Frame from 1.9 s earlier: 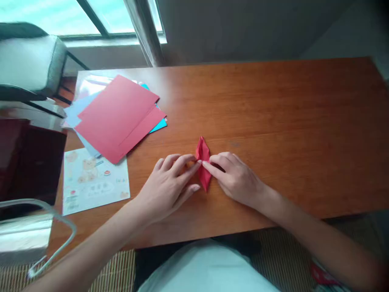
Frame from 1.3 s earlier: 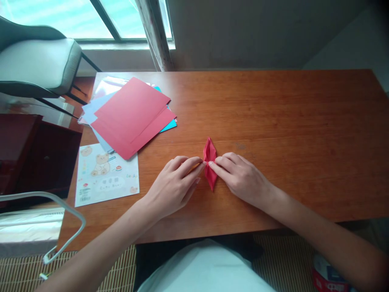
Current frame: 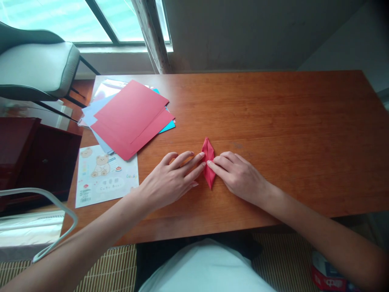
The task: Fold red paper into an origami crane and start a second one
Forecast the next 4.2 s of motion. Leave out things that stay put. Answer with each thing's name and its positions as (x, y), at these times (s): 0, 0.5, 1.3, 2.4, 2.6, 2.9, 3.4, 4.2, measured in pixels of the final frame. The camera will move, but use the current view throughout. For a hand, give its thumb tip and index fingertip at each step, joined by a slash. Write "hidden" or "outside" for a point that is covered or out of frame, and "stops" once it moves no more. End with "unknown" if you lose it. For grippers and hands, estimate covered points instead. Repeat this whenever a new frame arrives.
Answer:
folded red origami paper: (208, 163) (209, 163) (209, 163) (207, 163) (207, 154) (202, 125) (204, 124) (211, 137)
left hand: (196, 180)/(208, 167) (196, 182)/(206, 166) (193, 189)/(206, 175) (200, 172)/(210, 168) (201, 158)/(197, 145) (204, 135)/(200, 135) (209, 137)/(204, 137) (218, 153)/(212, 154)
right hand: (218, 172)/(208, 165) (218, 172)/(207, 165) (219, 171)/(207, 164) (213, 161)/(212, 162) (212, 156)/(214, 157) (205, 130)/(210, 125) (202, 130)/(204, 133) (229, 111)/(227, 116)

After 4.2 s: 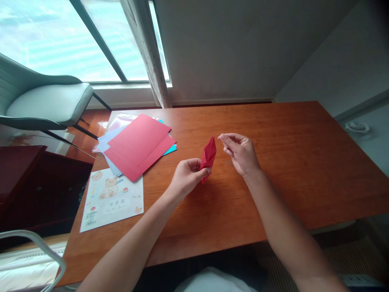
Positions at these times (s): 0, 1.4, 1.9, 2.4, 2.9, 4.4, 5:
folded red origami paper: (208, 157) (209, 151) (214, 160) (198, 146) (203, 147) (200, 149) (199, 150)
left hand: (215, 170)/(210, 172) (216, 163)/(210, 173) (217, 164)/(217, 177) (203, 153)/(207, 159) (199, 152)/(201, 153) (200, 155)/(196, 157) (201, 155)/(196, 156)
right hand: (220, 137)/(219, 140) (204, 153)/(206, 157) (211, 144)/(211, 149) (206, 149)/(206, 150) (205, 151)/(205, 152) (204, 154)/(204, 154) (203, 156)/(203, 156)

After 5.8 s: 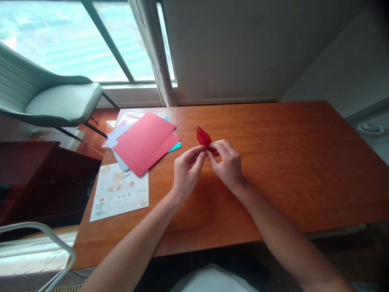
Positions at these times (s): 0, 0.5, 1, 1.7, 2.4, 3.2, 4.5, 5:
folded red origami paper: (205, 143) (204, 147) (203, 148) (207, 151) (205, 151) (198, 146) (204, 149) (205, 151)
left hand: (207, 154)/(208, 150) (207, 154)/(202, 153) (206, 152)/(200, 149) (213, 157)/(209, 159) (208, 155)/(206, 158) (199, 147)/(200, 153) (206, 151)/(208, 155) (209, 153)/(207, 159)
right hand: (209, 151)/(205, 148) (207, 151)/(204, 148) (205, 152)/(206, 150) (212, 147)/(213, 138) (212, 150)/(210, 150) (206, 166)/(197, 168) (205, 151)/(207, 152) (205, 153)/(207, 155)

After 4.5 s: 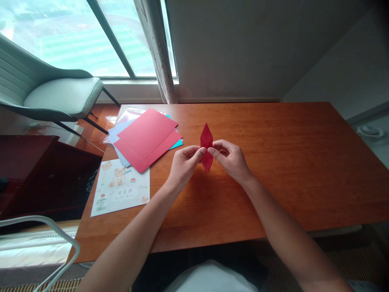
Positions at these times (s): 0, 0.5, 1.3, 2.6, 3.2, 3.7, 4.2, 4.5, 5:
folded red origami paper: (207, 147) (207, 149) (211, 157) (206, 155) (210, 149) (209, 150) (206, 158) (208, 149) (204, 151)
left hand: (209, 149)/(210, 153) (211, 151)/(209, 157) (217, 161)/(214, 159) (209, 149)/(201, 155) (211, 152)/(211, 154) (207, 150)/(208, 153) (209, 152)/(211, 157) (207, 150)/(208, 152) (211, 157)/(210, 155)
right hand: (207, 149)/(209, 150) (207, 150)/(209, 153) (215, 153)/(207, 152) (210, 150)/(207, 148) (214, 149)/(211, 140) (207, 151)/(208, 148) (207, 153)/(204, 153) (212, 146)/(210, 147) (210, 150)/(208, 147)

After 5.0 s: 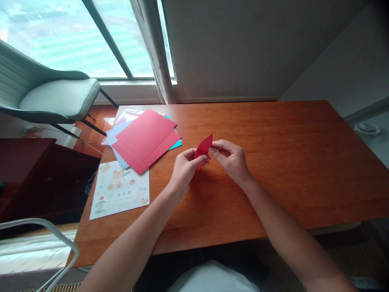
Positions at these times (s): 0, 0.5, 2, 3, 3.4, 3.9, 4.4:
left hand: (210, 157)/(209, 155) (209, 152)/(210, 153) (208, 151)/(210, 154) (208, 150)/(212, 151) (211, 152)/(212, 146) (206, 148)/(212, 154) (203, 146)/(206, 153)

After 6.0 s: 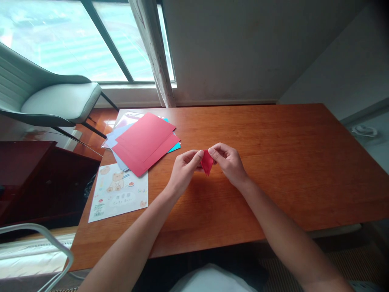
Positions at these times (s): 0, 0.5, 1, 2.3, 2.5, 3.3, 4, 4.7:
folded red origami paper: (207, 161) (206, 159) (204, 153) (204, 149) (200, 151) (197, 152) (199, 150) (203, 149)
left hand: (207, 152)/(210, 160) (206, 154)/(208, 161) (207, 157)/(207, 153) (208, 158)/(205, 147) (207, 157)/(204, 152) (204, 153)/(204, 153) (205, 158)/(208, 153) (211, 158)/(209, 156)
right hand: (208, 150)/(211, 158) (210, 150)/(209, 156) (210, 156)/(207, 154) (215, 144)/(216, 146) (209, 148)/(210, 150) (207, 154)/(205, 151) (205, 156)/(200, 150) (208, 153)/(206, 153)

